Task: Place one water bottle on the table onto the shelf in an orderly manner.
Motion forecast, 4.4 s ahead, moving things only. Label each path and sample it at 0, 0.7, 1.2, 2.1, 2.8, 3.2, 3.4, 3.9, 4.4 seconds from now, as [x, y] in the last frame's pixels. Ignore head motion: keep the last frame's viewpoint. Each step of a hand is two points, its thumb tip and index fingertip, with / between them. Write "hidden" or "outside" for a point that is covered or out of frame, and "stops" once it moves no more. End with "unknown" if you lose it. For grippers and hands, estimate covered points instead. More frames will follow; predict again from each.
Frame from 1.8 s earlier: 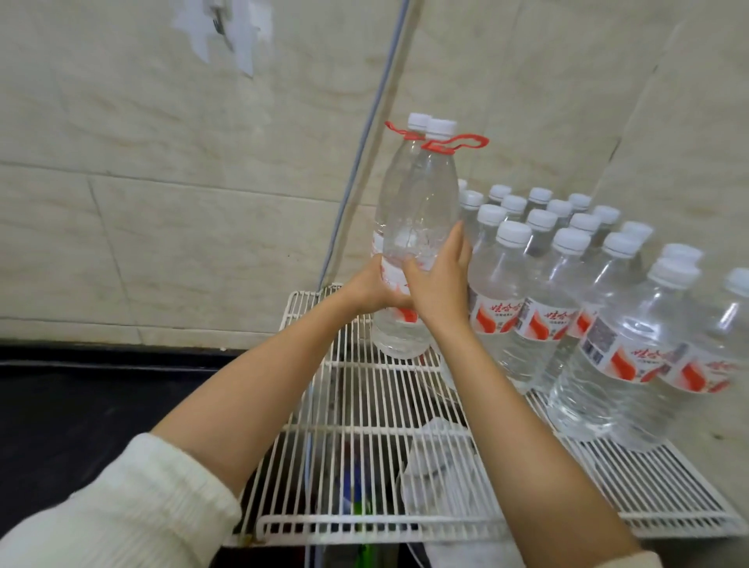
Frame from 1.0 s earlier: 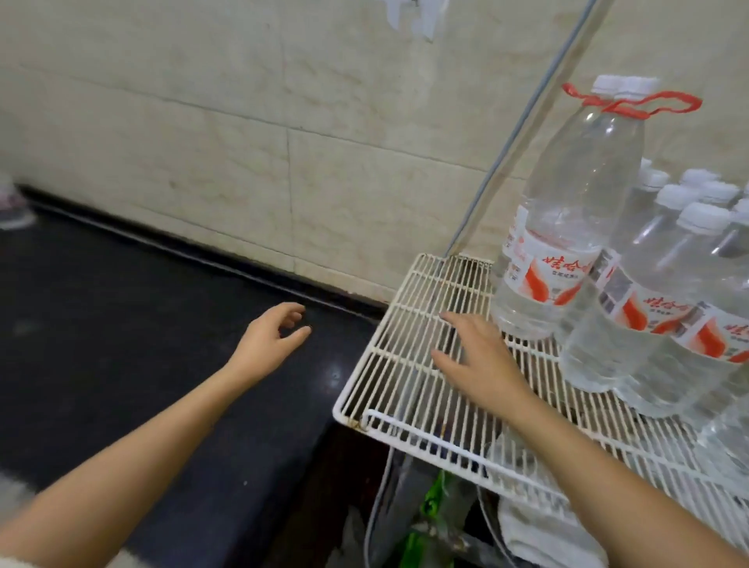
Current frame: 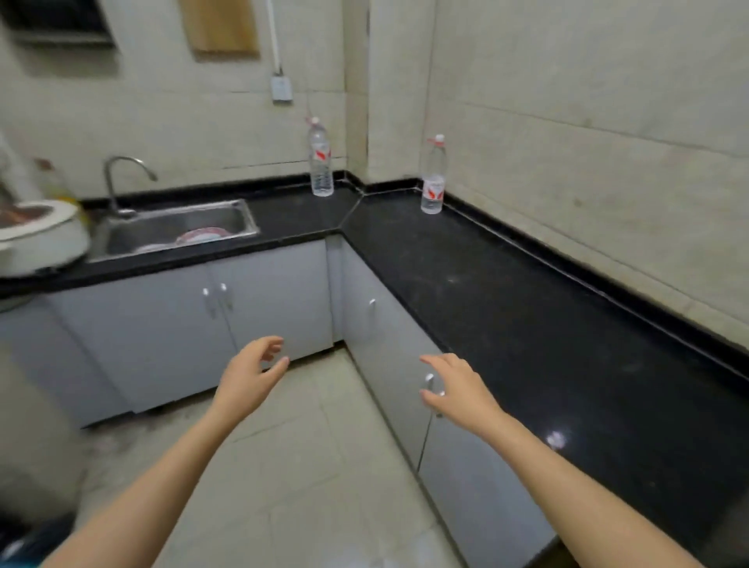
tall water bottle with red handle: [434, 176] [434, 176] [434, 176] [434, 176] [434, 176] [434, 176] [435, 179] [426, 180] [410, 187]
left hand: [284, 358]/[281, 343] [228, 263]/[223, 252] [249, 248]/[243, 242] [335, 207]/[336, 204] [386, 202]/[386, 196] [416, 196]/[412, 185] [426, 190]/[422, 181] [422, 188]/[422, 191] [400, 199]/[410, 200]
right hand: [419, 387]/[420, 351] [333, 265]/[334, 245] [324, 242]/[323, 229] [375, 218]/[384, 207] [415, 204]/[430, 199] [427, 175]/[447, 168] [427, 176]/[448, 165] [411, 167]/[428, 167] [394, 171]/[415, 168]

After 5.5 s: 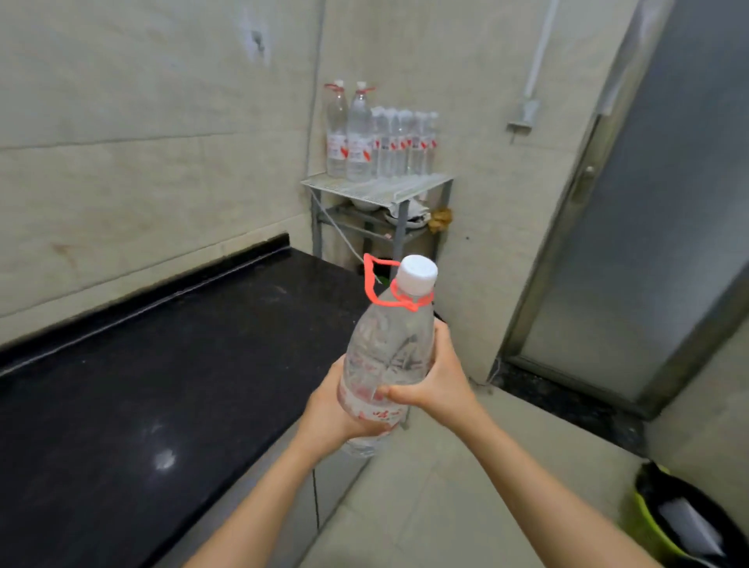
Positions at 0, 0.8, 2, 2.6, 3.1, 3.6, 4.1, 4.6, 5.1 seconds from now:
tall water bottle with red handle: [387, 357] [553, 279] [447, 149] [410, 133] [397, 133] [408, 133] stops
left hand: [398, 421]/[379, 360] [548, 326]/[536, 297] [443, 175]/[429, 154] [405, 167]/[392, 151] [397, 163]/[382, 159] [400, 163]/[383, 151] [413, 175]/[399, 168] [427, 175]/[412, 167] [405, 194]/[386, 188]
right hand: [373, 395]/[405, 323] [546, 288]/[569, 266] [435, 176]/[436, 148] [407, 142]/[408, 122] [390, 140]/[394, 122] [405, 153]/[403, 134] [420, 171]/[412, 166] [441, 173]/[433, 164] [408, 192]/[393, 184]

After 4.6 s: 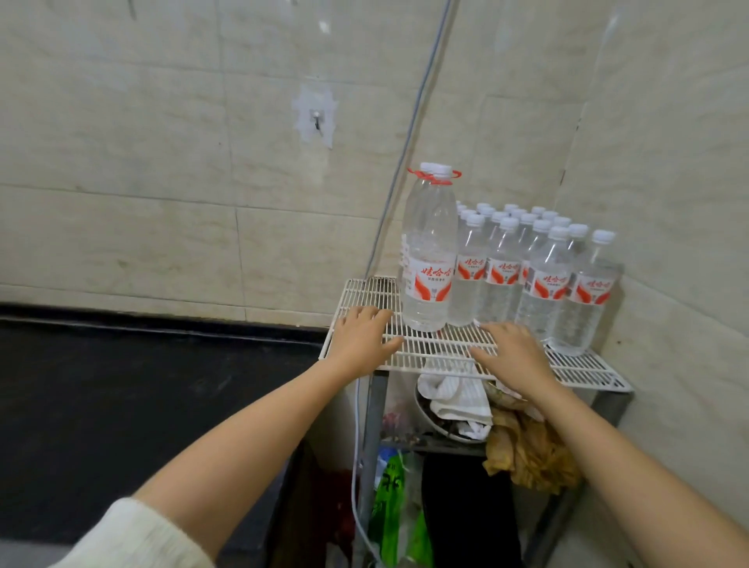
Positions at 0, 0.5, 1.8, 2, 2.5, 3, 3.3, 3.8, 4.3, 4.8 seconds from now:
left hand: [401, 334]/[392, 307] [264, 344]/[246, 319] outside outside outside outside outside outside outside outside
right hand: [467, 345]/[478, 321] [325, 346]/[330, 320] outside outside outside outside outside outside outside outside

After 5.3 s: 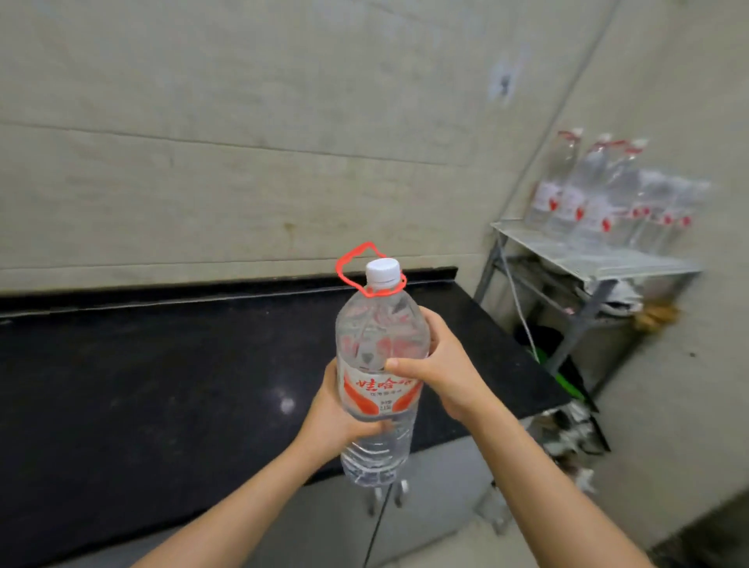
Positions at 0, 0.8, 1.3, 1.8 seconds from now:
wide ribbed water bottle with red handle: [382, 375] [686, 303] outside [704, 204]
left hand: [393, 429]/[359, 359] [685, 347]/[650, 308] outside/[735, 204] [699, 232]/[680, 202]
right hand: [383, 371]/[396, 312] [699, 303]/[704, 281] outside [738, 203]/[718, 183]

